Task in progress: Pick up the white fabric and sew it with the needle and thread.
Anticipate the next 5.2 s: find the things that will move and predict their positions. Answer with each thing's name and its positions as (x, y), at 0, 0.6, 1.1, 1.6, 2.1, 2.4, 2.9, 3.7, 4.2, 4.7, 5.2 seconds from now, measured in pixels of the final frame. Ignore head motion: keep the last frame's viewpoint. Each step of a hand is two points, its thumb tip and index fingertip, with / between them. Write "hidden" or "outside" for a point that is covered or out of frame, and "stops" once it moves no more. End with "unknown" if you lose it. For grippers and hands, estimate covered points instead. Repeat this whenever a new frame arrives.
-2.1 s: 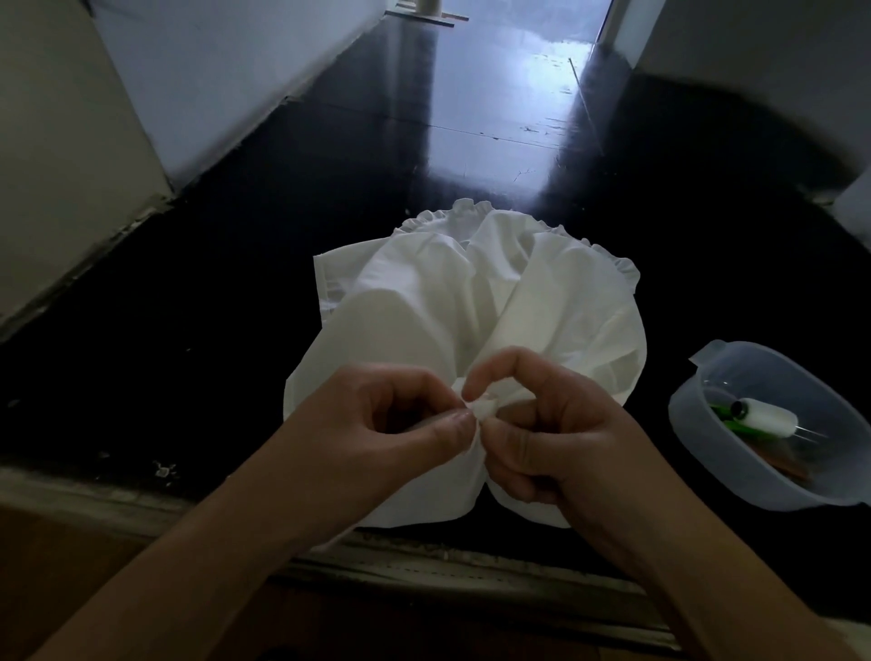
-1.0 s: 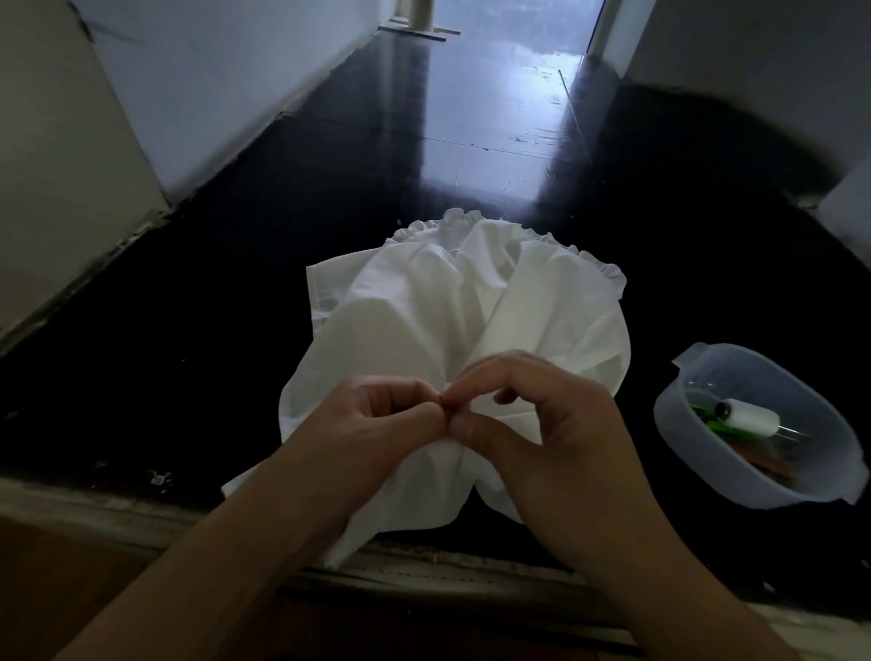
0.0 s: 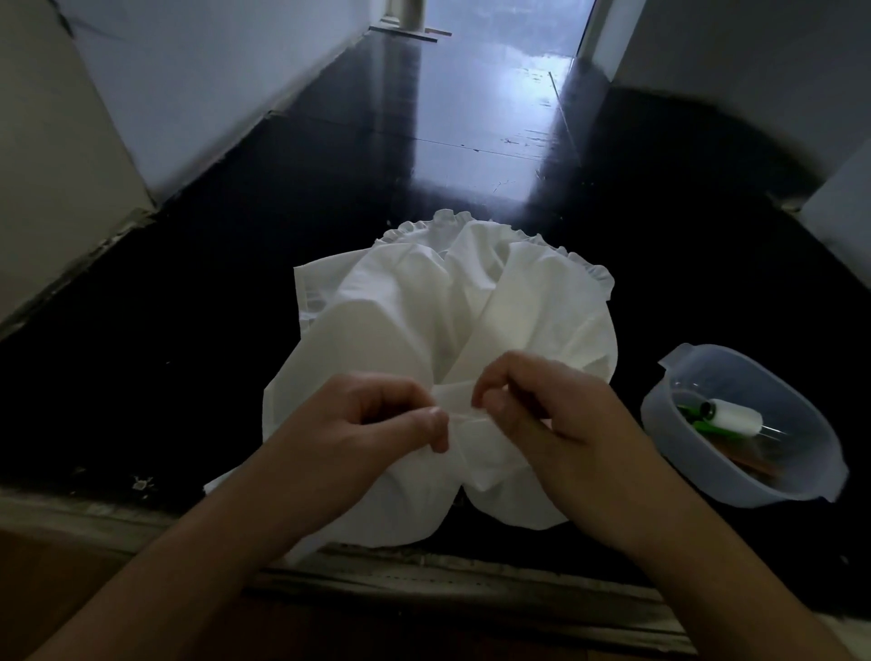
threaded sewing needle: hidden hidden hidden (538, 390) (499, 408) (468, 423) (485, 399) (487, 407) (461, 407) (436, 406) (437, 412)
left hand: (449, 412)/(445, 454) (446, 408)/(431, 454) (436, 404)/(423, 451) (418, 404)/(433, 415) (444, 440)/(428, 330) (426, 440)/(425, 328) (432, 413)/(423, 427) (410, 406)/(423, 421) stops
right hand: (489, 395)/(483, 411) (469, 417)/(462, 397) (500, 414)/(509, 431) (536, 426)/(543, 441) (418, 422)/(414, 395) (416, 434)/(421, 424) (450, 411)/(451, 419) (436, 415)/(451, 432) (468, 392)/(454, 396) (449, 417)/(464, 439) (452, 420)/(465, 442)

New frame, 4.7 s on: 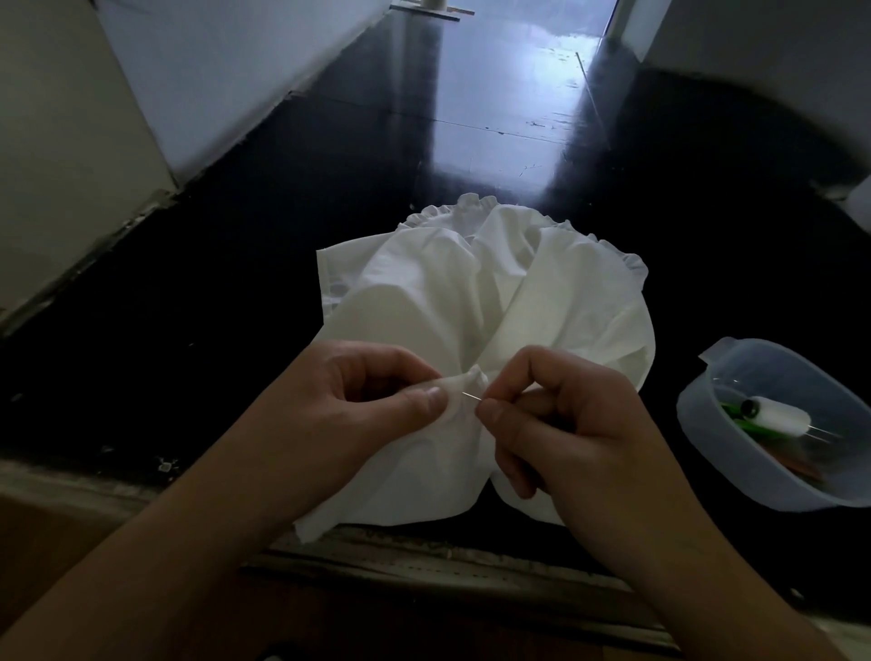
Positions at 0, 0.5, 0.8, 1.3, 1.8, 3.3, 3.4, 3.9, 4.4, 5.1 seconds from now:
threaded sewing needle: (474, 397) (475, 403) (478, 405) (477, 408) hidden hidden hidden (489, 429) stops
left hand: (447, 386)/(459, 406) (450, 391)/(460, 408) (446, 393)/(461, 408) (449, 395)/(463, 411) (458, 406)/(456, 422) (459, 420)/(468, 434) (458, 424)/(470, 437) (465, 422)/(479, 440) (457, 421)/(477, 432) (455, 425)/(476, 433)
right hand: (486, 408)/(504, 432) (490, 411)/(506, 435) (489, 411)/(505, 435) (485, 413)/(459, 354) (487, 412)/(495, 429) (490, 436)/(500, 446) (494, 438)/(498, 450) (505, 442)/(499, 454) (504, 436)/(485, 441) (510, 441)/(483, 435)

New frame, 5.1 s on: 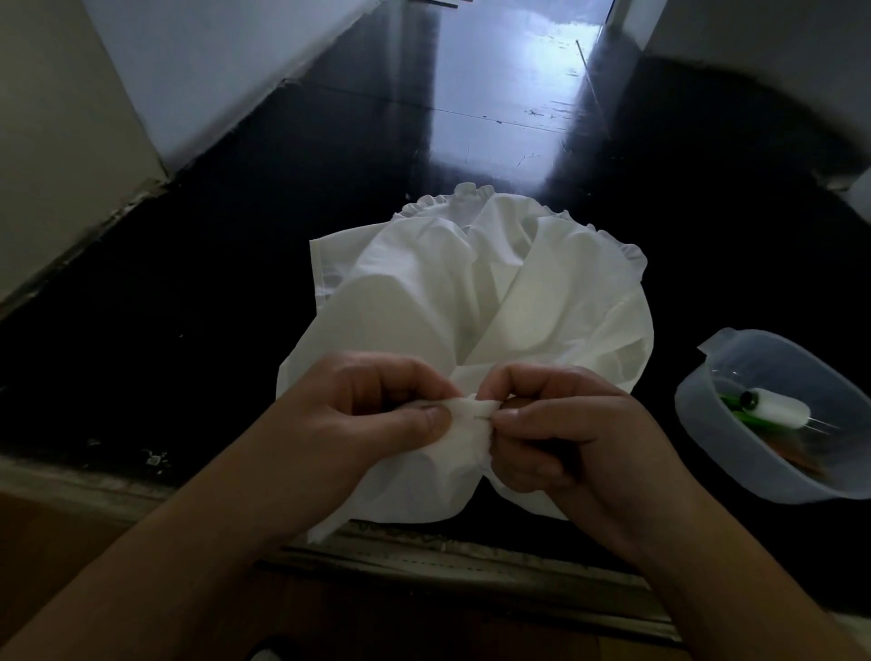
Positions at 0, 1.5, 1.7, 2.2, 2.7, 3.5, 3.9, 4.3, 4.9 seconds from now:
white ruffled fabric: (467, 343) (473, 298) (478, 302) (457, 303) (447, 305) (468, 320) (466, 314) (464, 336) (467, 332)
threaded sewing needle: (485, 418) hidden hidden hidden (447, 334) (437, 340) (445, 333) (597, 253) hidden
left hand: (446, 416)/(468, 424) (470, 317)/(471, 349) (477, 328)/(477, 350) (450, 348)/(445, 366) (448, 349)/(445, 334) (457, 355)/(456, 361) (451, 359)/(458, 380) (448, 367)/(439, 393) (461, 365)/(473, 375)
right hand: (503, 432)/(476, 426) (493, 337)/(483, 331) (499, 345)/(493, 339) (466, 361)/(463, 355) (453, 345)/(455, 322) (470, 367)/(475, 374) (451, 361)/(439, 349) (553, 284)/(559, 306) (510, 353)/(521, 370)

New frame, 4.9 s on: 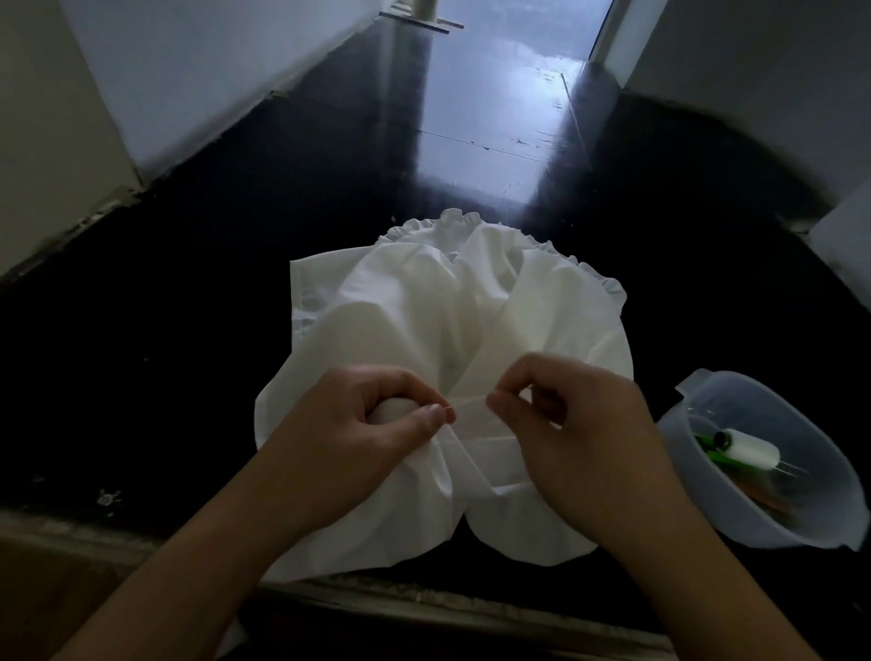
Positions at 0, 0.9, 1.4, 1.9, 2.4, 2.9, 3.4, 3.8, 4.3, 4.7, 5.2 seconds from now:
threaded sewing needle: hidden hidden hidden hidden hidden hidden hidden (447, 403) (452, 406) (452, 409) (465, 394)
left hand: (443, 408)/(455, 420) (431, 412)/(437, 436) (412, 389)/(424, 407) (430, 409)/(432, 362) (420, 420)/(424, 388) (429, 417)/(424, 428) (427, 405)/(434, 414) (418, 398)/(436, 411) (430, 404)/(441, 409) (428, 403)/(442, 410) (424, 399)/(435, 414)
right hand: (493, 397)/(504, 416) (485, 411)/(492, 430) (556, 387)/(571, 424) (469, 400)/(467, 371) (450, 411)/(467, 430) (463, 404)/(474, 426) (513, 378)/(496, 379) (461, 409)/(466, 429) (458, 412)/(469, 436) (459, 414)/(470, 438) (474, 406)/(481, 427)

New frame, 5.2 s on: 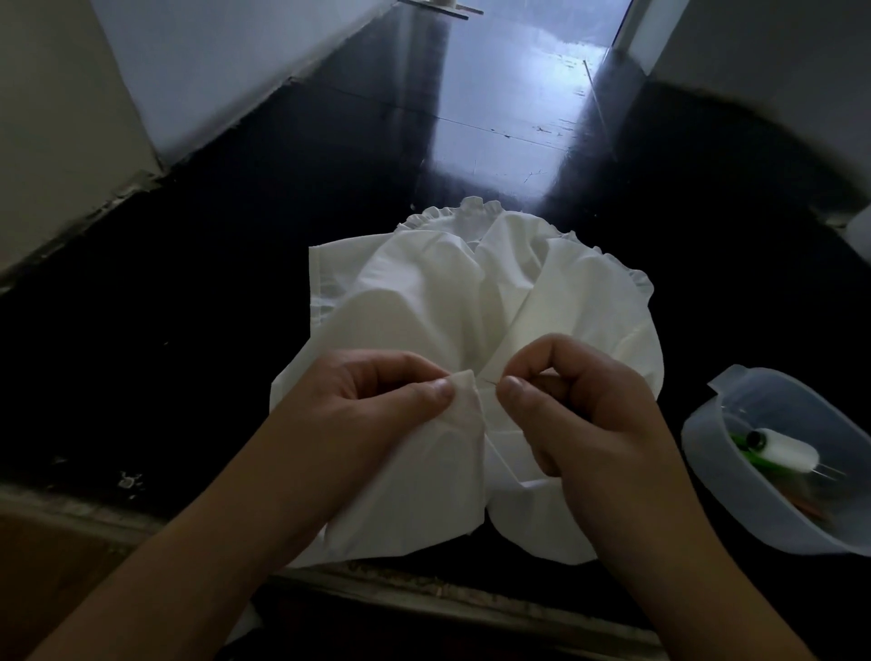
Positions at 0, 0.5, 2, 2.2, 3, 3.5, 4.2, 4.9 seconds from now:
threaded sewing needle: (495, 383) (486, 380) hidden hidden hidden (513, 418) hidden hidden
left hand: (452, 387)/(462, 403) (437, 374)/(451, 396) (443, 383)/(462, 403) (444, 385)/(463, 405) (450, 398)/(453, 420) stops
right hand: (506, 395)/(512, 417) (457, 391)/(475, 411) (464, 389)/(492, 425) (465, 390)/(492, 422) (468, 406)/(474, 424) (471, 402)/(476, 418) (465, 403)/(471, 424) (474, 408)/(478, 432)

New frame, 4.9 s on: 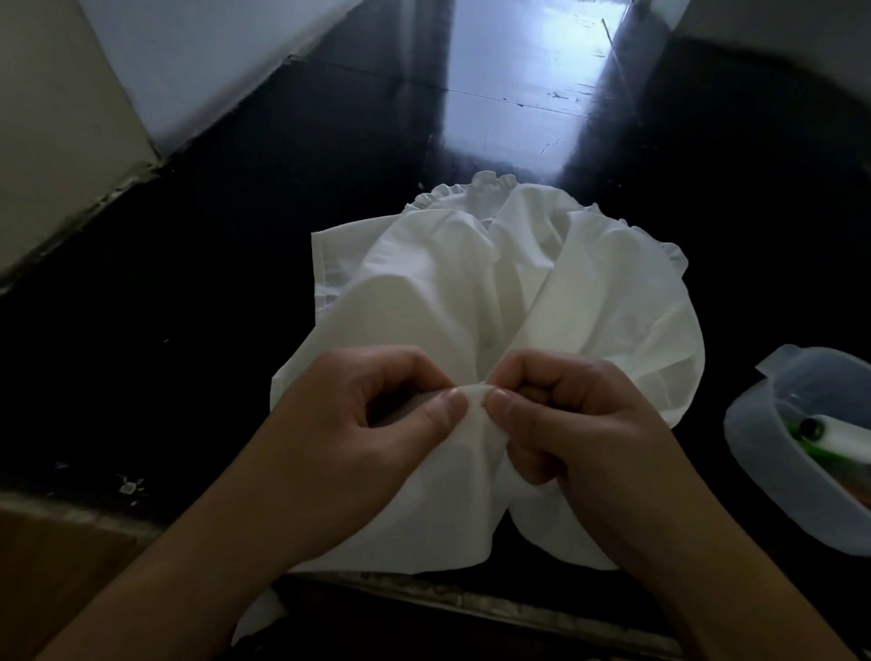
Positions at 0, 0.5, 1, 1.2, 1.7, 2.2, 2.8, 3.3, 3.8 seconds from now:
white ruffled fabric: (486, 357) (485, 353) (481, 352) (483, 353) (489, 372) (495, 354) (496, 349) (492, 336) (485, 365)
threaded sewing needle: hidden hidden hidden hidden hidden (490, 396) (448, 371) (476, 372) (631, 272)
left hand: (469, 389)/(463, 422) (473, 394)/(458, 429) (467, 392)/(468, 424) (470, 400)/(467, 433) (470, 427)/(482, 439) (486, 424)/(469, 412) (466, 395)/(477, 408) (493, 409)/(481, 429) (457, 414)/(439, 446)
right hand: (492, 405)/(497, 432) (485, 401)/(492, 426) (481, 398)/(486, 416) (480, 407)/(497, 426) (474, 421)/(443, 383) (521, 397)/(525, 418) (489, 402)/(495, 418) (483, 406)/(486, 405) (619, 315)/(619, 345)

